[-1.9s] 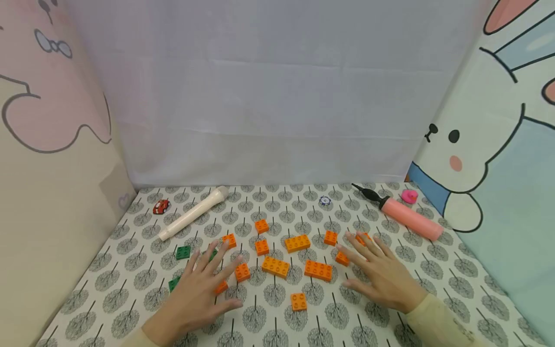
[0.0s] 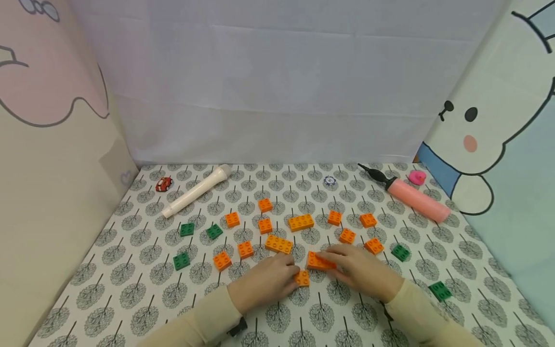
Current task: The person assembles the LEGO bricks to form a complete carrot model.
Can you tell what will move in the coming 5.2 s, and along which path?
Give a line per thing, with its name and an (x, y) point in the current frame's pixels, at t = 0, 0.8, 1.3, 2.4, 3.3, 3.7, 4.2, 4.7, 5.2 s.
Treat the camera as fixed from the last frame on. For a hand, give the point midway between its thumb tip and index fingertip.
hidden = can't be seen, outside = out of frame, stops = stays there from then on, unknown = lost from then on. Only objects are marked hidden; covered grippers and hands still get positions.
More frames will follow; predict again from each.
long orange brick: (321, 261) (302, 278) stops
long yellow-orange brick: (301, 223) (301, 223) (301, 223) (300, 223) (306, 224) (322, 237) (319, 265) (316, 272) (316, 273)
right hand: (320, 265) (303, 278) (301, 278) (299, 220) (304, 225) (322, 239) (320, 269) (317, 277) (316, 278)

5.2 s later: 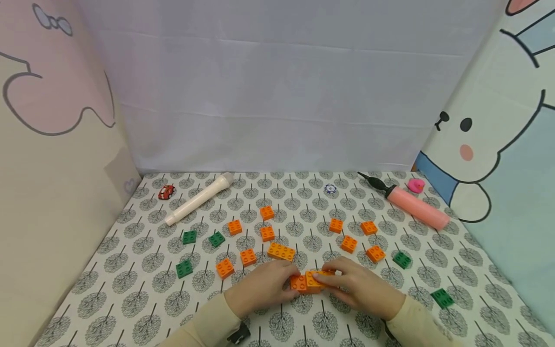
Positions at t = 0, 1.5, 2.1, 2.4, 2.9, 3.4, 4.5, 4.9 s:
long yellow-orange brick: (281, 252) (283, 253) (283, 253) (284, 253) (288, 275) (291, 280) stops
left hand: (299, 287) (283, 252) (280, 252) (281, 254) (287, 277) (291, 282) stops
right hand: (319, 285) (318, 285) (319, 284) (319, 284) (318, 284) (319, 285) (319, 283) (342, 259)

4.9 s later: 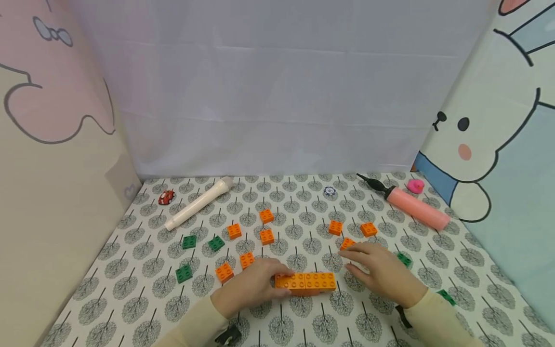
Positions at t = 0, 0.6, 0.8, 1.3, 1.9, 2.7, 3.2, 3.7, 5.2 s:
small orange square brick: (375, 255) (374, 255) (374, 255) (366, 254) (331, 273) stops
right hand: (341, 261) (368, 254) (368, 255) (361, 256) (328, 279) (325, 279) (326, 276) (326, 278) (343, 247)

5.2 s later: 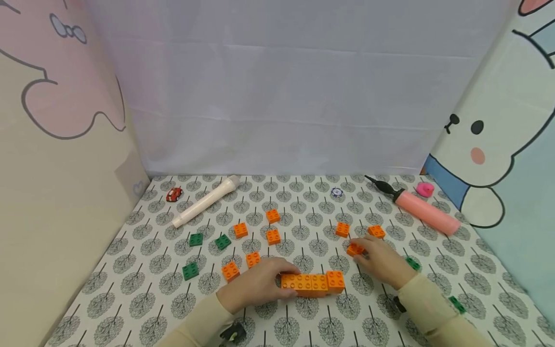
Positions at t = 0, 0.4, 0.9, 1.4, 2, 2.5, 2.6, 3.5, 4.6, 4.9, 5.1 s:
small orange square brick: (355, 249) (350, 251) (326, 265) (319, 280) stops
small orange square brick: (231, 272) (231, 272) (231, 272) (231, 272) (231, 272) (231, 272) (231, 272) (231, 272) (230, 270) (237, 269) (265, 267)
left hand: (299, 285) (299, 285) (299, 285) (299, 285) (299, 285) (300, 285) (299, 285) (299, 285) (235, 270) (242, 269) (269, 268)
right hand: (350, 249) (346, 251) (322, 266) (315, 279) (315, 281) (315, 282) (314, 282) (329, 281) stops

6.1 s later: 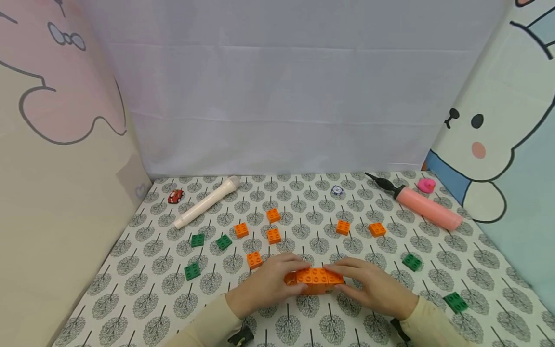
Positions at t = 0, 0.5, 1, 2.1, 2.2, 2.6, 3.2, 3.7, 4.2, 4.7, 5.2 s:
small orange square brick: (254, 259) (254, 259) hidden (254, 260) (255, 260) (275, 264) (287, 272) stops
left hand: (308, 275) (309, 277) (293, 265) (257, 260) (258, 261) (277, 264) (289, 273) (291, 276) (294, 280) stops

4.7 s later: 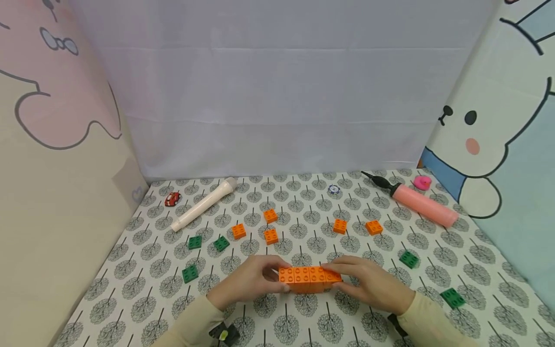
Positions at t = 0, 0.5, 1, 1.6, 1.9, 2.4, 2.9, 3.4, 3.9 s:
small orange square brick: (374, 227) (374, 227) (374, 227) (373, 227) (372, 228) (352, 242) (328, 275) stops
right hand: (327, 276) (327, 267) (361, 225) (368, 229) (367, 227) (350, 244) (326, 274) (322, 277) (321, 277)

